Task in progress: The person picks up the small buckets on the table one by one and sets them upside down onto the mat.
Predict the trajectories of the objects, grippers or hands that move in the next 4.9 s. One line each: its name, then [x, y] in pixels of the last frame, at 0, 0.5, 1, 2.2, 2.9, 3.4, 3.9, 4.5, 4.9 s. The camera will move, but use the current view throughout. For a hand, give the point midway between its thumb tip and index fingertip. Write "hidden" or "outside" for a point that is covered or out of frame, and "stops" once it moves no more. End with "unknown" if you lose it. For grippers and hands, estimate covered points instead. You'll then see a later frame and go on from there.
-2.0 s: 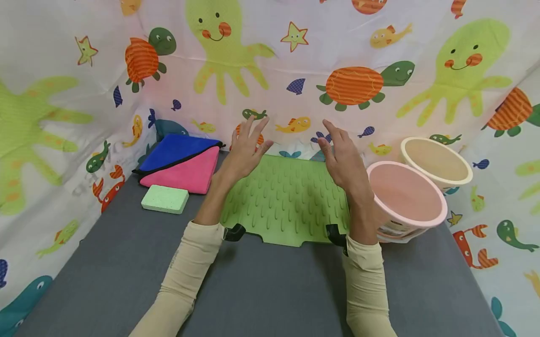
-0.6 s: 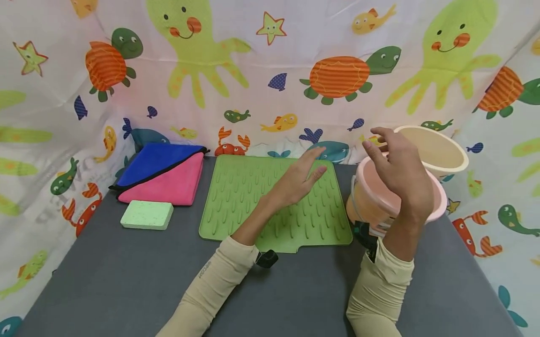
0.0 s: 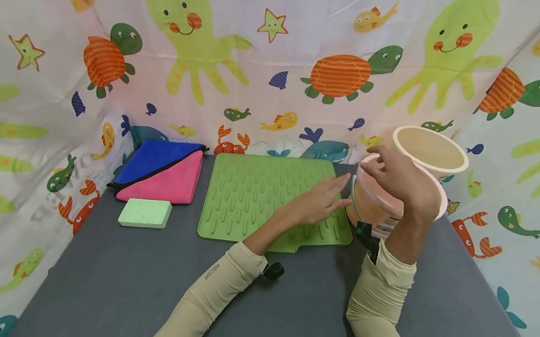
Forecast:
pink bucket: [395, 197] [396, 196] [396, 195] [395, 179] [385, 147] [373, 136] [347, 133] [322, 118] [312, 116]
left hand: [351, 187] [353, 197] [354, 209] [353, 194] [347, 177] [334, 167] [323, 155] [291, 134] [282, 126]
right hand: [364, 159] [359, 179] [369, 191] [371, 164] [360, 138] [349, 131] [346, 125] [352, 115] [348, 118]

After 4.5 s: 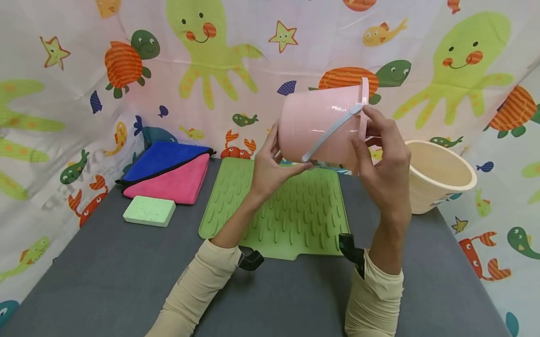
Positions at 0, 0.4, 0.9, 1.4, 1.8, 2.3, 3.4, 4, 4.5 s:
pink bucket: [325, 125] [315, 123] [314, 125] [303, 128] [296, 134] [288, 128] [263, 139] [252, 153] [251, 164]
left hand: [296, 140] [287, 133] [289, 135] [306, 145] [286, 134] [269, 125] [241, 127] [241, 147] [240, 156]
right hand: [356, 124] [352, 127] [338, 139] [327, 141] [322, 142] [315, 136] [290, 143] [271, 155] [272, 159]

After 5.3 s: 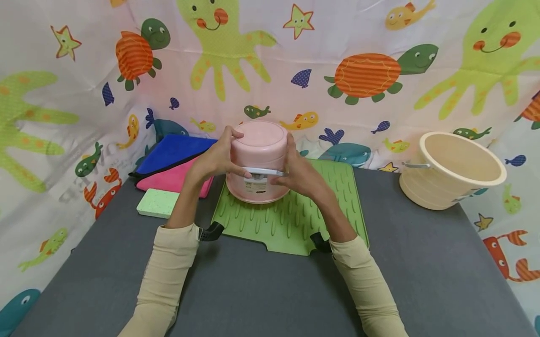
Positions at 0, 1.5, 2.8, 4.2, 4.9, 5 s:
left hand: [248, 154] [250, 159] [253, 155] [254, 154] [261, 152] [262, 152]
right hand: [277, 157] [284, 164] [298, 174] [388, 139] [426, 132] [427, 133]

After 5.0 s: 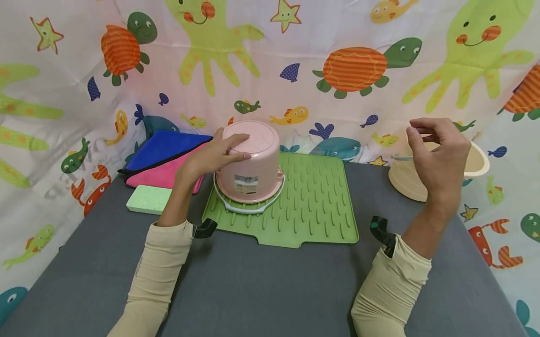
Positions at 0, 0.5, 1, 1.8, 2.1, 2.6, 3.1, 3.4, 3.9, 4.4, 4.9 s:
cream bucket: [438, 164] [438, 164] [438, 164] [437, 162] [435, 164] [416, 172] [408, 175] [408, 175] [403, 180] [403, 180] [393, 183]
right hand: [411, 124] [423, 129] [441, 144] [423, 158] [417, 158] [389, 162] [386, 175] [385, 180] [380, 187] [381, 193] [389, 173]

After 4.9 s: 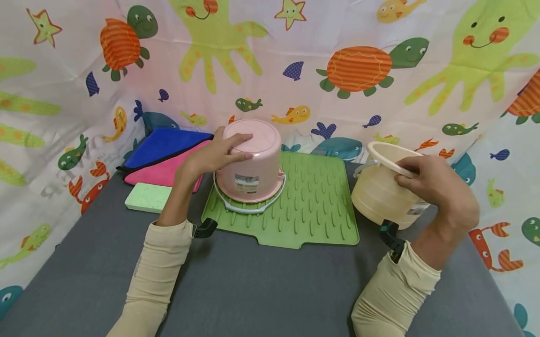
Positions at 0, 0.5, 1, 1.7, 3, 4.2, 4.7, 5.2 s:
cream bucket: [397, 185] [404, 167] [399, 156] [383, 157] [335, 161] [343, 140] [352, 140] [350, 140]
left hand: [254, 146] [254, 146] [254, 146] [278, 141] [298, 144] [305, 151] [304, 136] [307, 131]
right hand: [392, 175] [398, 164] [391, 159] [366, 154] [389, 160] [376, 156] [386, 151] [387, 146]

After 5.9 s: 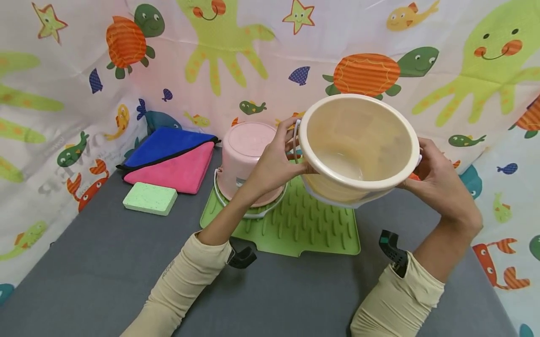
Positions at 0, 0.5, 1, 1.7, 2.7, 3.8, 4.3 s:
cream bucket: [357, 151] [361, 148] [355, 146] [358, 135] [362, 116] [353, 137] [356, 137]
right hand: [394, 158] [395, 159] [388, 153] [400, 157] [423, 141] [391, 140] [400, 141]

